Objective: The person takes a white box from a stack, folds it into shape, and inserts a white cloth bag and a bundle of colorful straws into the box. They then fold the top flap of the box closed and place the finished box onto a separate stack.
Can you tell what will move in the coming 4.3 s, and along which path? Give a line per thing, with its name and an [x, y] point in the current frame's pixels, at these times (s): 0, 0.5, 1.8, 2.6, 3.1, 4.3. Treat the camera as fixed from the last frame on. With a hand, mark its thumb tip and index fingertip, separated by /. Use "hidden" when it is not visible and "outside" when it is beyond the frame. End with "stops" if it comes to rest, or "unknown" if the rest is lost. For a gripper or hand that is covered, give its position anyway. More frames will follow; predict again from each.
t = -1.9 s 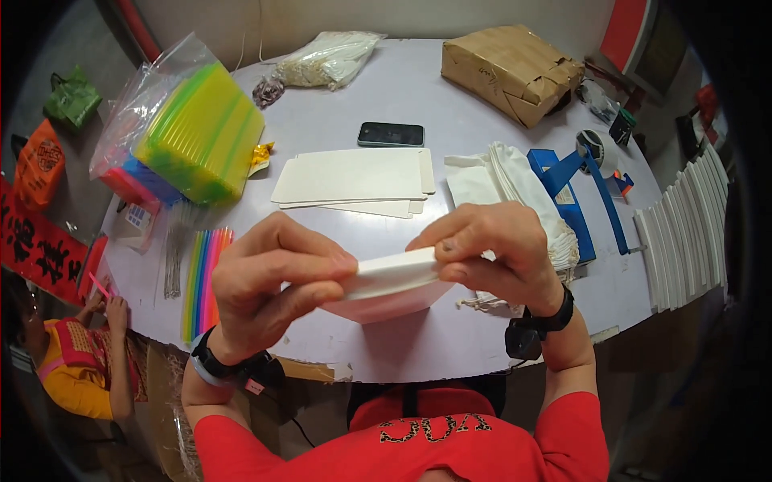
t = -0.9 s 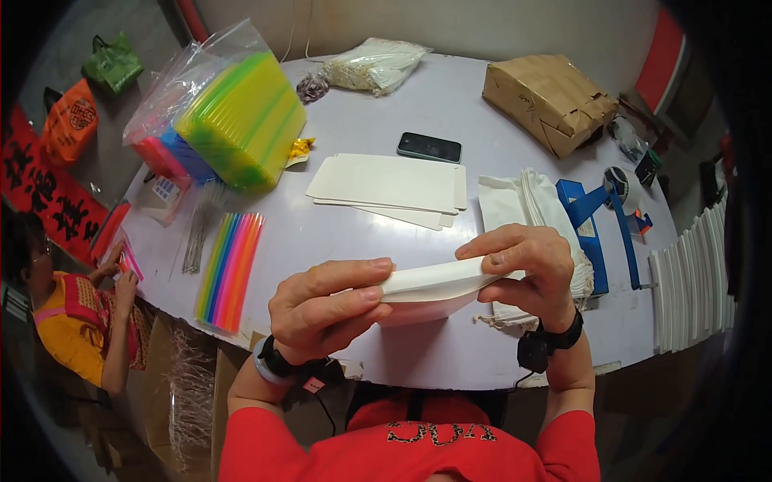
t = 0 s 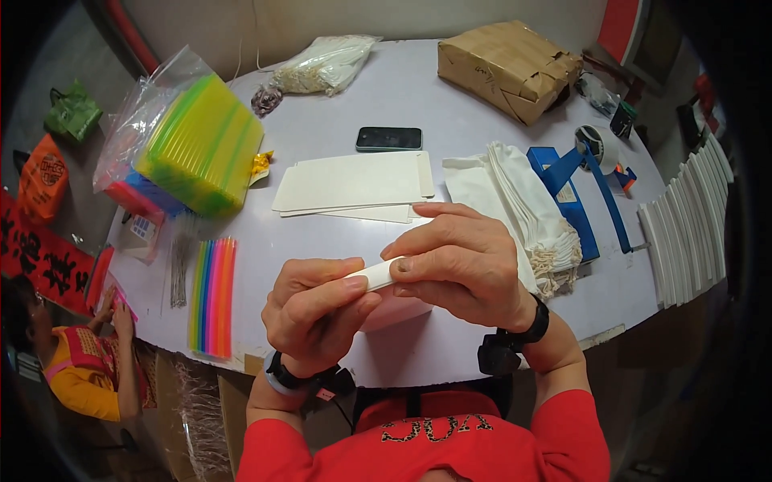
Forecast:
white cardboard box: [386, 295] [445, 281] [454, 293] [454, 291] [438, 298] [444, 298]
left hand: [376, 292]/[359, 281] [426, 276]/[415, 260] [394, 260]/[387, 254] [414, 258]/[413, 253] [413, 260]/[416, 248] [434, 273]/[415, 249]
right hand: [396, 289]/[399, 268] [465, 273]/[477, 246] [641, 236]/[640, 245] [576, 317]/[578, 313] [452, 296]/[462, 281] [467, 244]/[531, 169]

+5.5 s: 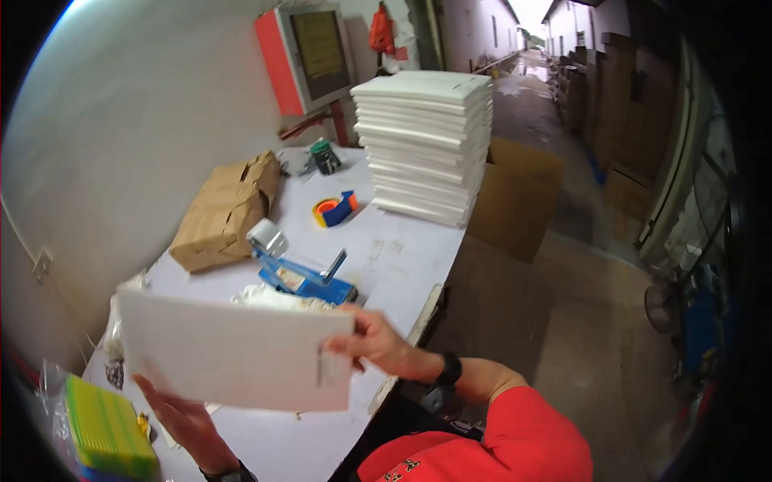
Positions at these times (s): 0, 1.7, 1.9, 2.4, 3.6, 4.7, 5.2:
white cardboard box: [235, 352] [438, 79] [435, 78] [434, 80] hidden hidden hidden
white cardboard box: [198, 388] [198, 388] [198, 388] [198, 388] [198, 388] [281, 432] outside
left hand: [140, 381]/[148, 355] [234, 357]/[238, 352] [236, 357]/[241, 352] [241, 359]/[245, 355] [235, 419]/[210, 407] [245, 455]/[217, 444] [340, 477]/[314, 468]
right hand: [333, 341]/[325, 333] [487, 67]/[498, 74] [485, 70]/[496, 76] [483, 70]/[488, 78] [299, 408]/[286, 399] [289, 406]/[289, 401] [346, 458]/[343, 458]

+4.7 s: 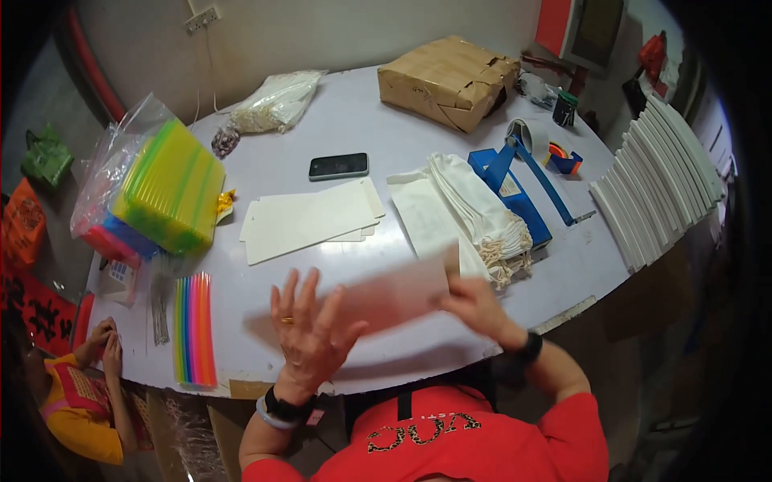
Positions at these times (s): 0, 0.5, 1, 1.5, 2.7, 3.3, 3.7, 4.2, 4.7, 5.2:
white cardboard box: [368, 301] [384, 400] [353, 344] [352, 340] [324, 250] [329, 276] [396, 289] [406, 295] stops
left hand: [354, 316]/[339, 288] [412, 394]/[400, 370] [360, 306]/[354, 309] [351, 303]/[347, 281] [296, 273]/[254, 254] [305, 279]/[297, 266] [343, 298]/[334, 288] [373, 309]/[372, 292] [375, 272]/[374, 262] [370, 258]/[363, 249]
right hand: [436, 296]/[434, 290] [434, 380]/[426, 376] [395, 330]/[391, 295] [359, 331]/[364, 285] [423, 248]/[427, 176] [455, 275]/[455, 257] [468, 260]/[467, 250] [463, 277]/[468, 262] [464, 255]/[463, 245] [464, 253]/[465, 245]

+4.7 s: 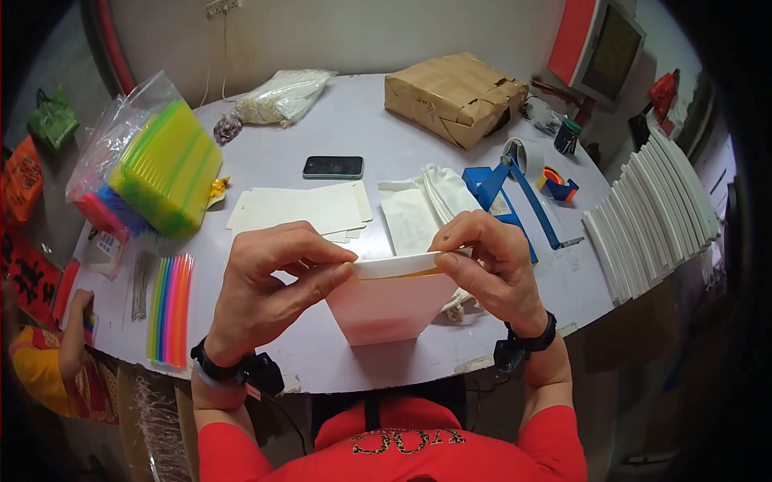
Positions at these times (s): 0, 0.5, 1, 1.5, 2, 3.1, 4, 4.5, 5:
white cardboard box: [388, 299] [385, 284] [396, 286] [380, 294] [384, 301] [381, 298] [404, 306] [401, 311] [405, 303]
left hand: [346, 269]/[346, 259] [344, 255]/[338, 245] [342, 259]/[333, 251] [334, 265]/[328, 252] [340, 272]/[335, 260] [344, 302]/[329, 276] [348, 294]/[341, 281] [341, 297]/[334, 286] [356, 281]/[351, 268]
right hand: [441, 264]/[441, 254] [442, 262]/[443, 254] [462, 246]/[426, 242] [435, 254]/[432, 244] [440, 271]/[445, 263] [428, 306]/[444, 270] [566, 208]/[570, 209] [575, 228]/[578, 239] [561, 269]/[557, 280]

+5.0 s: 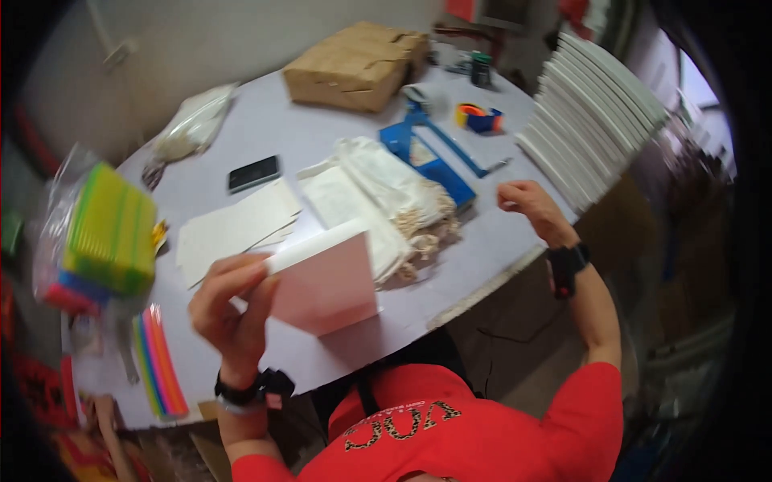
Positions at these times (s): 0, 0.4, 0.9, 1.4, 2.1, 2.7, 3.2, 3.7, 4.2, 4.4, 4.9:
white cardboard box: [323, 282] [326, 279] [323, 290] [320, 290] [336, 302] [355, 308] [342, 316] [274, 369] [271, 346] stops
pack of colorful straws: [158, 364] [158, 364] [158, 364] [158, 364] [158, 364] [158, 364] [158, 364] [158, 364] [162, 367] [150, 353] [387, 262]
left hand: [271, 276]/[258, 266] [274, 276]/[262, 267] [255, 277]/[261, 259] [273, 307]/[262, 262] [294, 310]/[256, 281] [304, 348]/[296, 320] [309, 345]/[294, 332] [107, 368]/[125, 332] [156, 388]/[145, 389] [155, 378]/[151, 372] [280, 208]/[278, 202]
right hand: [499, 196]/[499, 208] [447, 254]/[453, 247] [311, 264]/[317, 240] [310, 246]/[316, 225] [325, 268]/[329, 242] [321, 340]/[353, 312] [352, 313]/[328, 285] [291, 392]/[258, 394] [286, 397]/[270, 388] [288, 377]/[269, 361] [400, 262]/[387, 246]

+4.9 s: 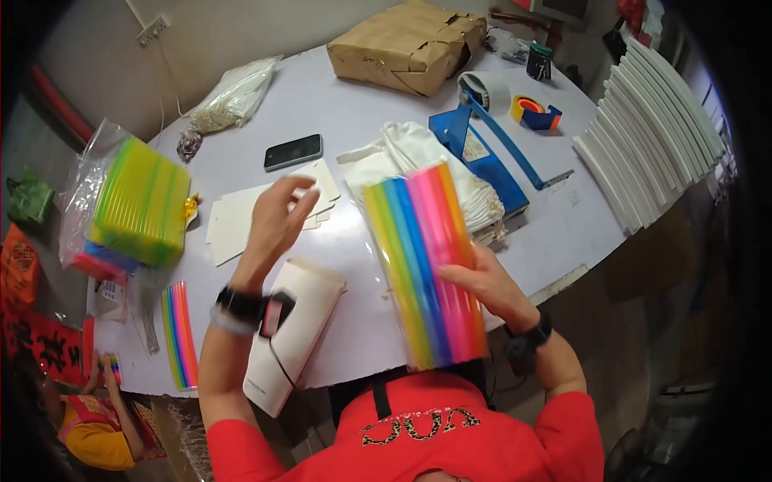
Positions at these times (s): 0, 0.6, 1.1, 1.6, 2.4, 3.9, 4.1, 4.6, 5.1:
white cardboard box: [296, 331] [296, 331] [296, 331] [296, 331] [296, 331] [312, 328] [295, 300] [307, 297] [296, 319]
pack of colorful straws: [425, 268] [435, 267] [371, 287] [382, 316] [364, 330] [472, 110] [310, 299] [201, 300] hidden
white cloth drawstring bag: [365, 171] [385, 168] [304, 237] [310, 317] [327, 314] [349, 104] [313, 143] [247, 228] [206, 295]
left hand: [315, 195]/[314, 188] [347, 152]/[339, 148] [283, 261]/[278, 250] [310, 303]/[319, 294] [330, 309]/[313, 298] [293, 319]/[282, 259] [255, 292]/[216, 214] [275, 284]/[219, 210] [215, 309]/[192, 259]
right hand: [438, 273]/[427, 252] [463, 267]/[451, 239] [397, 288]/[380, 274] [380, 310]/[372, 292] [342, 314]/[373, 301] [282, 295]/[268, 283] unknown

